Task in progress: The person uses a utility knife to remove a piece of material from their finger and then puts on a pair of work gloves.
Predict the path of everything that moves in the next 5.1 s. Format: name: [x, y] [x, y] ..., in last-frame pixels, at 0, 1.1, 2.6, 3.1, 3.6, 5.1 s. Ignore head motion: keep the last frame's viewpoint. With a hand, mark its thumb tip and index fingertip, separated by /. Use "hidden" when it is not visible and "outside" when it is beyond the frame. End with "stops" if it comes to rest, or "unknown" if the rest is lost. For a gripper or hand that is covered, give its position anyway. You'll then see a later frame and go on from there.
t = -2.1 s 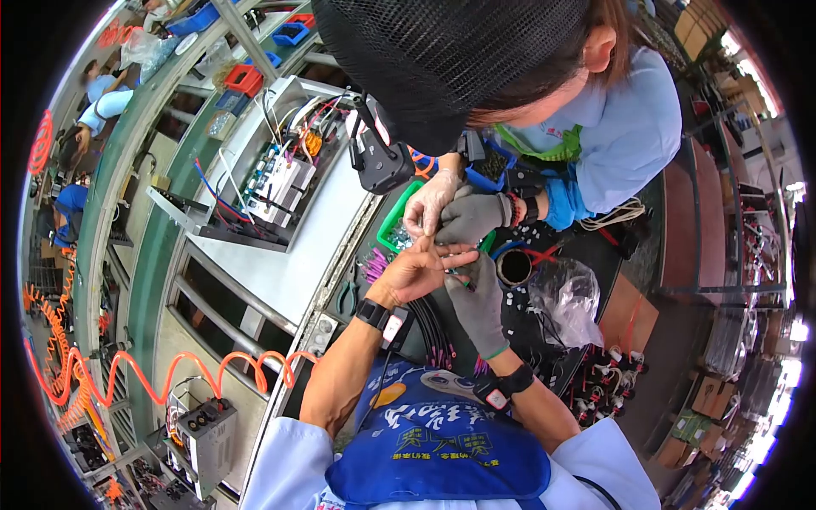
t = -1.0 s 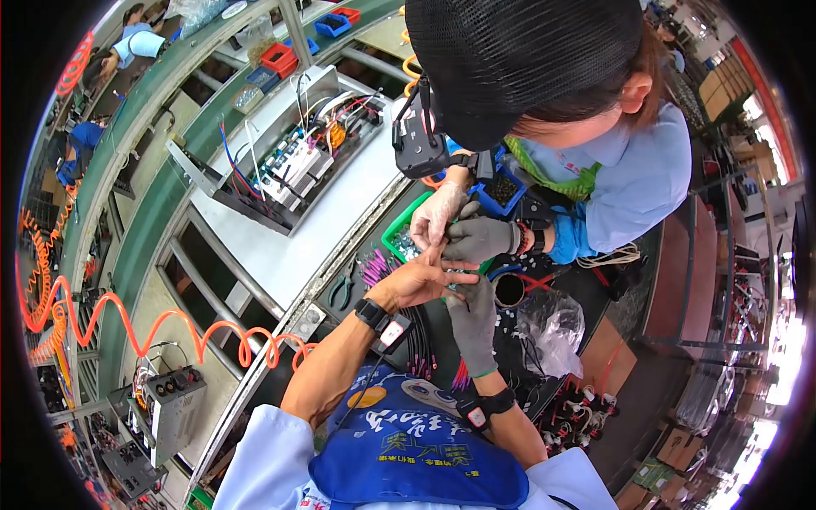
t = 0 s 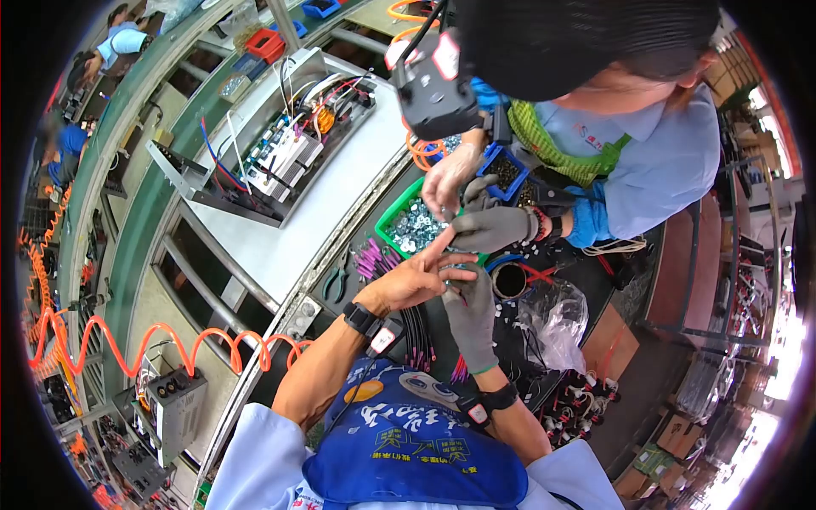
grey work glove: [471, 320] [444, 371] [448, 381] [428, 386] [437, 372] [385, 388]
left hand: [444, 289]/[461, 226] [408, 380]/[435, 306] [402, 338]/[408, 308] [382, 328]/[377, 339] [415, 304]/[411, 314] [430, 425]/[410, 340]
right hand: [446, 291]/[465, 264] [417, 332]/[436, 299] [422, 344]/[423, 322] [399, 372]/[391, 345] [411, 351]/[414, 319] [415, 391]/[395, 378]

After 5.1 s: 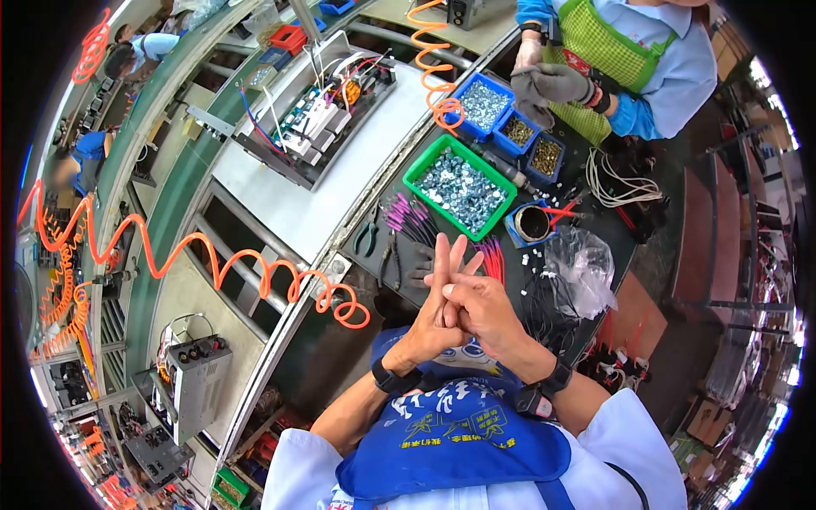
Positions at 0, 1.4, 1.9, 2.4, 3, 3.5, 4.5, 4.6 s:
left hand: [463, 333]/[439, 232] [459, 321]/[432, 234] [472, 324]/[435, 236] [476, 325]/[435, 235] [482, 318]/[440, 226] [484, 327]/[437, 226] [443, 359]/[486, 271] [438, 358]/[491, 287]
right hand: [447, 287]/[425, 281] [436, 281]/[417, 282] [455, 318]/[457, 312] [457, 320]/[455, 309] [458, 322]/[454, 313] [458, 326]/[455, 316] [471, 301]/[457, 280] [470, 305]/[457, 290]

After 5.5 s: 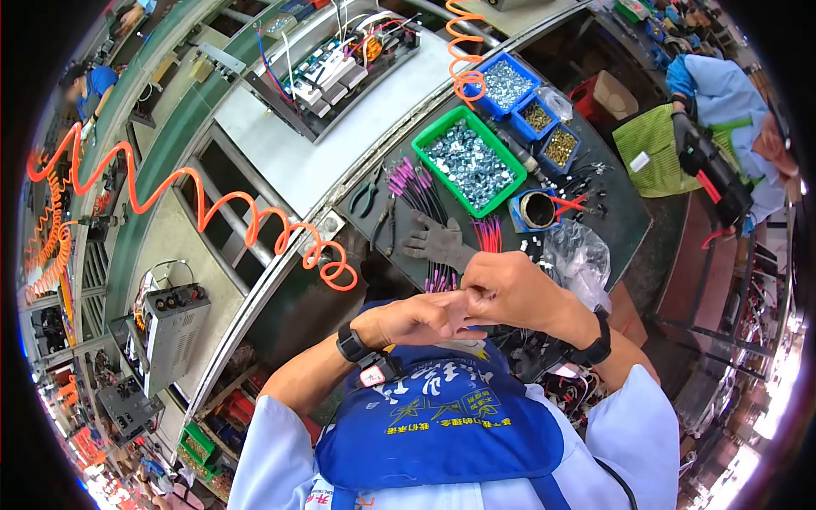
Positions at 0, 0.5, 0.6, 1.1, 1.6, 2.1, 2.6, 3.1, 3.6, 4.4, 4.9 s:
left hand: [443, 334]/[497, 307] [447, 361]/[501, 326] [446, 366]/[501, 329] [440, 366]/[499, 318] [441, 366]/[489, 317] [437, 363]/[477, 313] [424, 355]/[483, 293] [434, 366]/[484, 313] [432, 361]/[459, 335] [408, 395]/[434, 363] [349, 401]/[372, 363]
right hand: [472, 295]/[473, 288] [476, 317]/[477, 307] [477, 317]/[478, 311] [476, 314]/[470, 308] [466, 315]/[465, 310] [461, 309]/[455, 304] [463, 306]/[448, 295] [461, 318]/[451, 307] [460, 333]/[451, 319] [409, 364]/[409, 347] [354, 377]/[347, 367]

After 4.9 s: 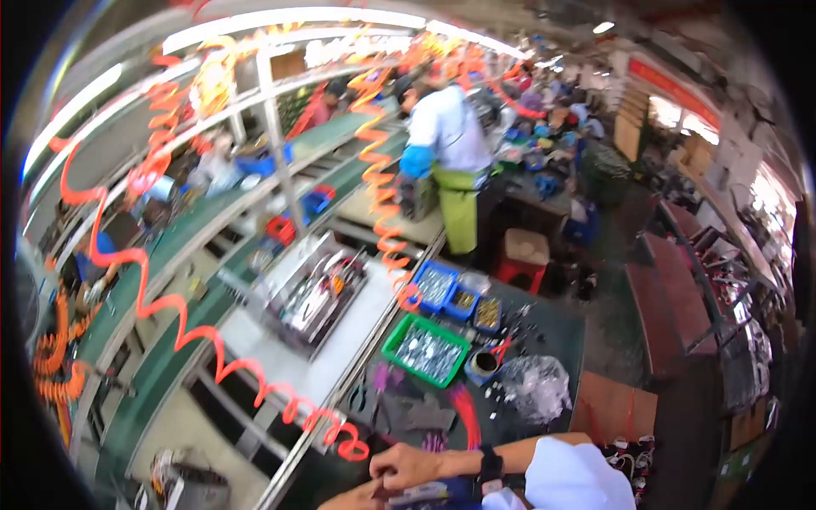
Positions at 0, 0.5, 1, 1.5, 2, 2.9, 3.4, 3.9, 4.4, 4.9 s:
left hand: [386, 503]/[396, 482] outside outside outside outside outside outside outside outside outside
right hand: [385, 479]/[378, 475] outside outside outside outside outside outside outside outside outside

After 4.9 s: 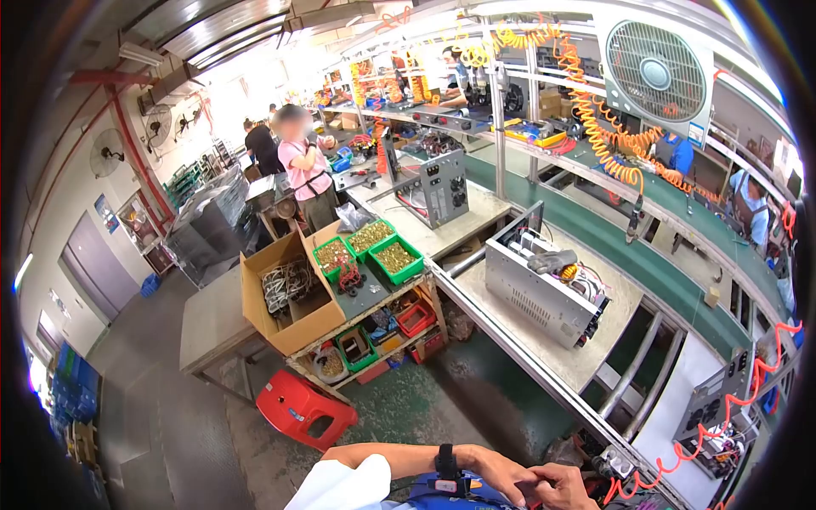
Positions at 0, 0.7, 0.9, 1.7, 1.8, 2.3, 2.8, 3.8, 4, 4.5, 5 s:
left hand: outside outside/[546, 504] [523, 503]/[537, 492] unknown
right hand: [540, 482]/[531, 472] [539, 480]/[530, 469] [540, 476]/[532, 464] [544, 475]/[531, 465] [545, 475]/[532, 465] [538, 477]/[528, 467] [544, 476]/[531, 465] [529, 471]/[526, 470] [529, 480]/[522, 474] [522, 478]/[525, 467] [529, 477]/[529, 470]

